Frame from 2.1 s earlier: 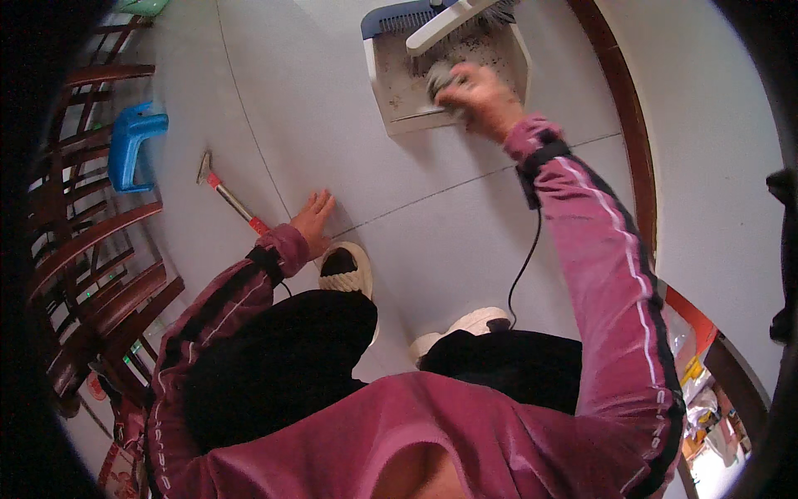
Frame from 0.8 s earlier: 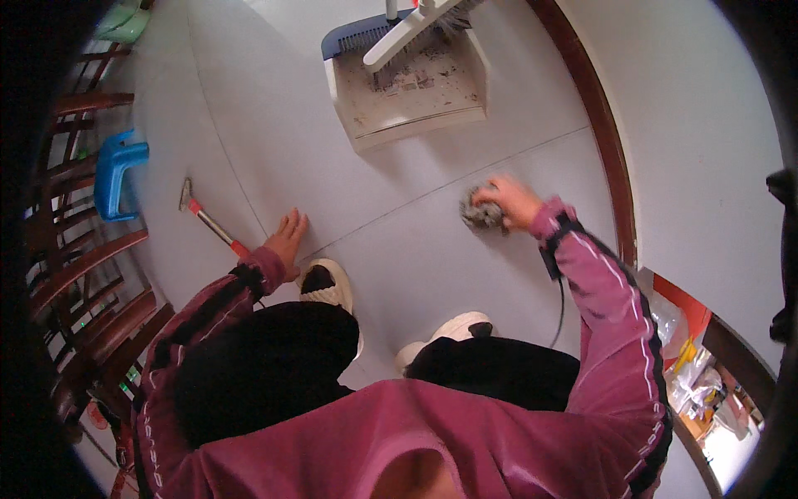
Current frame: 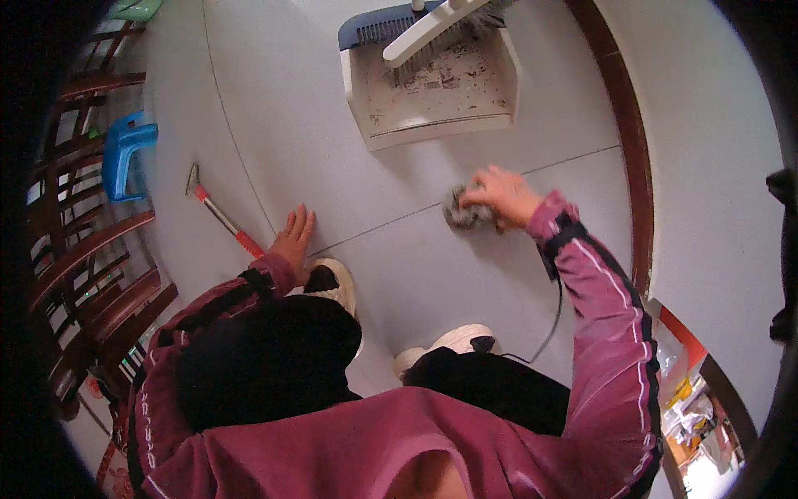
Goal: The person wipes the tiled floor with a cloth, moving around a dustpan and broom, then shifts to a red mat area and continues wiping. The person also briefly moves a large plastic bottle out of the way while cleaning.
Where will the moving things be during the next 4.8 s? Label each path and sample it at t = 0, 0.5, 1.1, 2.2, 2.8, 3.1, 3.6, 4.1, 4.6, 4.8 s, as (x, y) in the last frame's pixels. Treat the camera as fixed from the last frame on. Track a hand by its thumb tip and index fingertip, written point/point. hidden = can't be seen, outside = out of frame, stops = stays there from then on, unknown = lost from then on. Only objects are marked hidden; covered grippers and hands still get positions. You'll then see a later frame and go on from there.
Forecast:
gray cleaning cloth: (465, 210) (521, 197) (548, 454) hidden hidden hidden outside (266, 12) outside outside
left hand: (309, 266)/(312, 211) (305, 267)/(316, 216) (266, 332)/(253, 287) unknown
right hand: (498, 214)/(464, 196) (531, 231)/(527, 185) (550, 474)/(561, 444) unknown

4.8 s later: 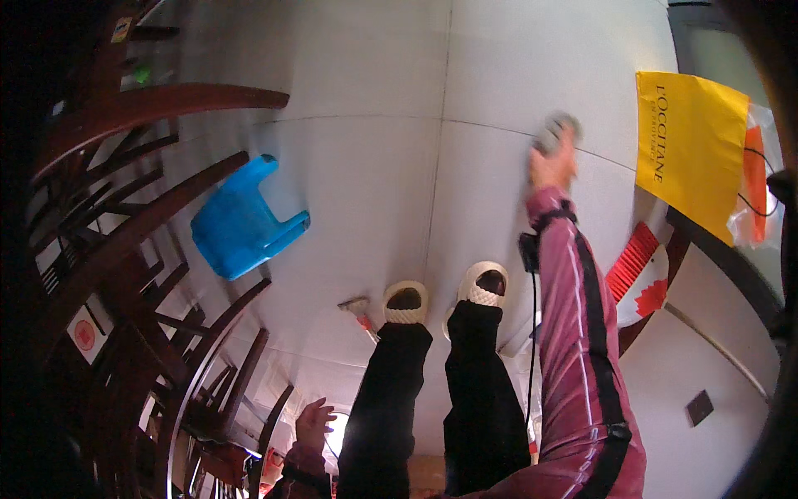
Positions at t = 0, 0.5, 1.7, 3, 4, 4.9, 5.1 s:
gray cleaning cloth: (557, 132) (461, 213) (528, 198) (511, 237) (531, 455) outside outside
left hand: (323, 411)/(323, 401) (320, 420)/(319, 409) (317, 435)/(318, 427) (287, 435)/(288, 425) (317, 450)/(316, 434) outside outside
right hand: (536, 153)/(559, 129) (477, 238)/(458, 219) (524, 225)/(530, 187) (504, 266)/(506, 240) (540, 463)/(542, 447) outside outside

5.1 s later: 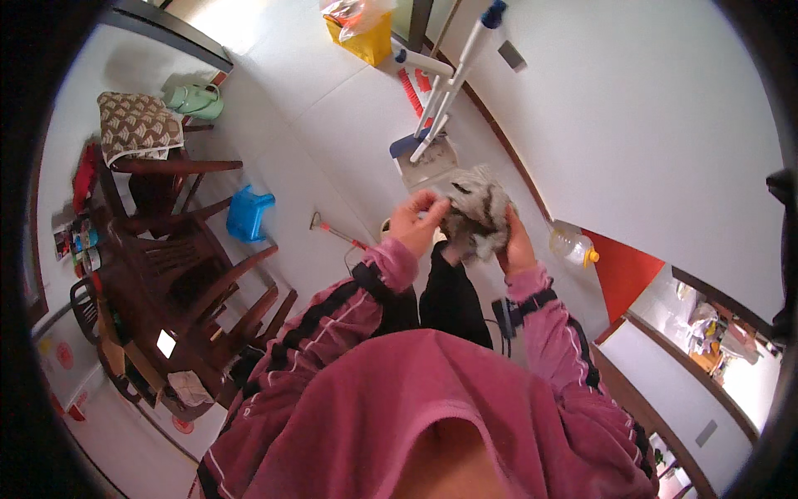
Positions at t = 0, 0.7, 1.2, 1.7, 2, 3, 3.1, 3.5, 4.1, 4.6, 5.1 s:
gray cleaning cloth: (474, 210) (509, 185) (566, 205) (557, 177) (566, 179) (515, 177) (519, 162) (587, 197) (607, 192) (482, 274) (391, 326)
left hand: (446, 203)/(446, 206) (546, 164)/(559, 135) (616, 185)/(614, 140) (456, 157)/(473, 125) (455, 148)/(477, 121) (450, 127)/(457, 110) (465, 129)/(479, 111) (584, 230)/(604, 137) (455, 194)/(451, 178) (473, 276)/(470, 247) (370, 325)/(380, 308)
right hand: (516, 207)/(493, 198) (528, 193)/(521, 165) (589, 178)/(573, 124) (594, 168)/(606, 145) (614, 157)/(625, 145) (556, 141)/(538, 123) (563, 153)/(546, 131) (566, 188)/(561, 155) (693, 207)/(671, 161) (503, 296)/(479, 237) (400, 337)/(380, 298)

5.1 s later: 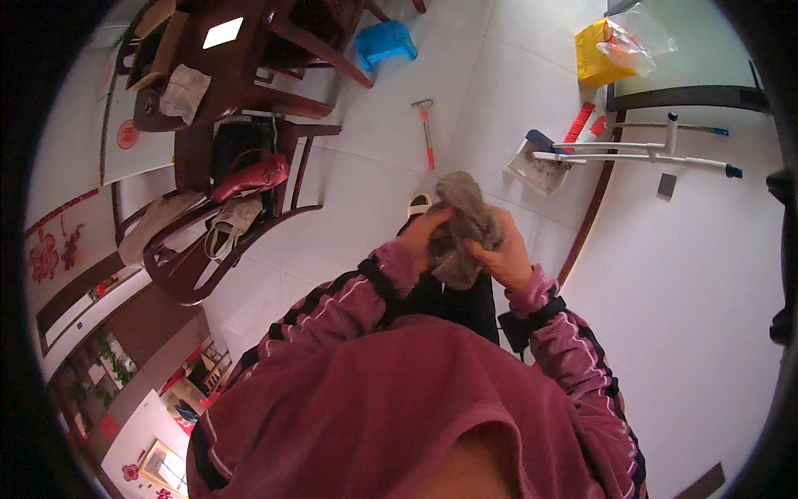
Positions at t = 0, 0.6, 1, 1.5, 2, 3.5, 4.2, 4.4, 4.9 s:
gray cleaning cloth: (461, 230) (460, 194) (470, 152) (502, 111) (506, 117) (453, 164) (466, 169) (504, 208) (522, 182)
left hand: (443, 210)/(457, 208) (441, 199)/(441, 194) (454, 156)/(455, 153) (383, 153)/(385, 156) (309, 210)/(305, 222) (304, 207)/(298, 216) (309, 202)/(303, 210) (309, 200)/(304, 208) (316, 184)/(310, 191)
right hand: (472, 245)/(489, 201) (460, 207)/(459, 174) (470, 170)/(478, 137) (498, 122)/(505, 105) (500, 127)/(510, 114) (455, 175)/(452, 164) (472, 184)/(470, 172) (500, 222)/(506, 209) (515, 187)/(526, 189)

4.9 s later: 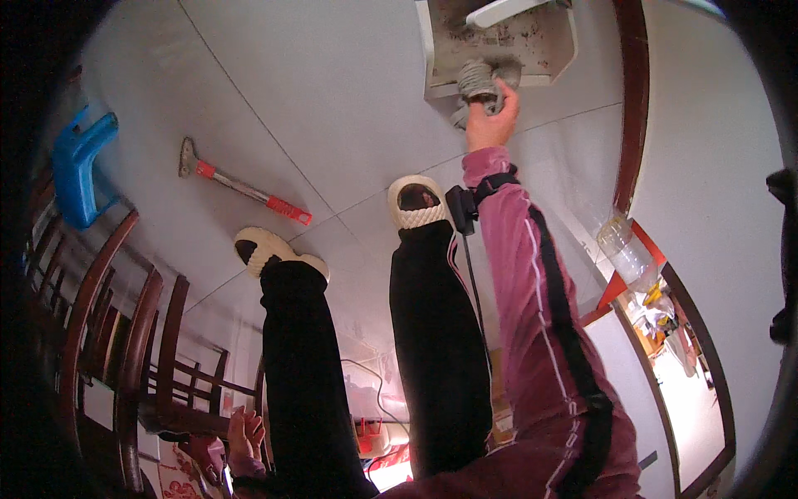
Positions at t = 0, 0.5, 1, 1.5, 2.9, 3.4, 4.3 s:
gray cleaning cloth: (481, 87) (526, 251) (519, 112) (481, 102) (334, 230) (376, 248) hidden
left hand: (235, 416)/(240, 409) (234, 416)/(239, 410) (236, 422)/(241, 417) (242, 417)/(249, 411) (266, 209)/(259, 210) (271, 218)/(269, 222) outside
right hand: (476, 107)/(500, 95) (520, 244)/(534, 240) (510, 137)/(533, 119) (493, 126)/(485, 101) (354, 264)/(346, 225) (398, 283)/(397, 242) unknown

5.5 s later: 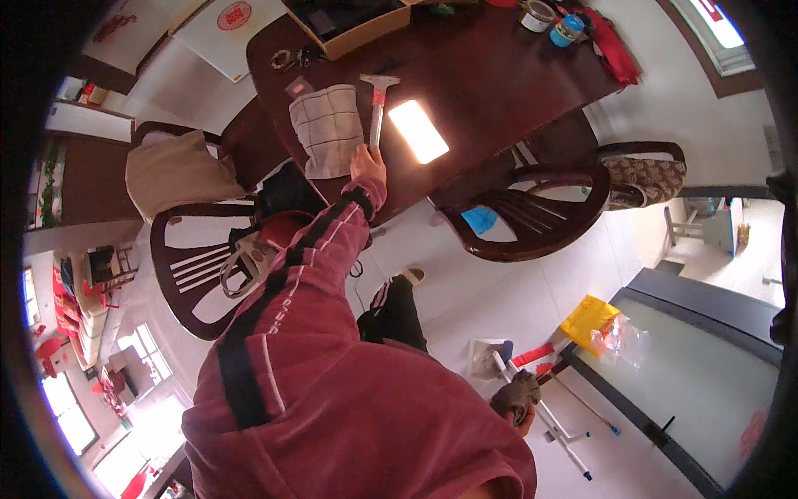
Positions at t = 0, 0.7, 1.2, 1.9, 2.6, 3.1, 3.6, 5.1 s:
gray cleaning cloth: (516, 395) (516, 436) (495, 447) (465, 453) outside outside (326, 491) (366, 439)
red-handled metal scraper: (375, 122) (392, 158) (392, 158) hidden hidden hidden hidden hidden
left hand: (376, 145)/(368, 149) (395, 160)/(390, 148) (497, 459)/(496, 456) (481, 478)/(477, 477) outside outside outside/(343, 497) (372, 437)/(388, 443)
right hand: (509, 411)/(528, 401) (504, 446)/(525, 441) (465, 467)/(498, 474) (308, 437)/(310, 438) (312, 498)/outside outside (299, 493)/(299, 487) (335, 446)/(337, 451)

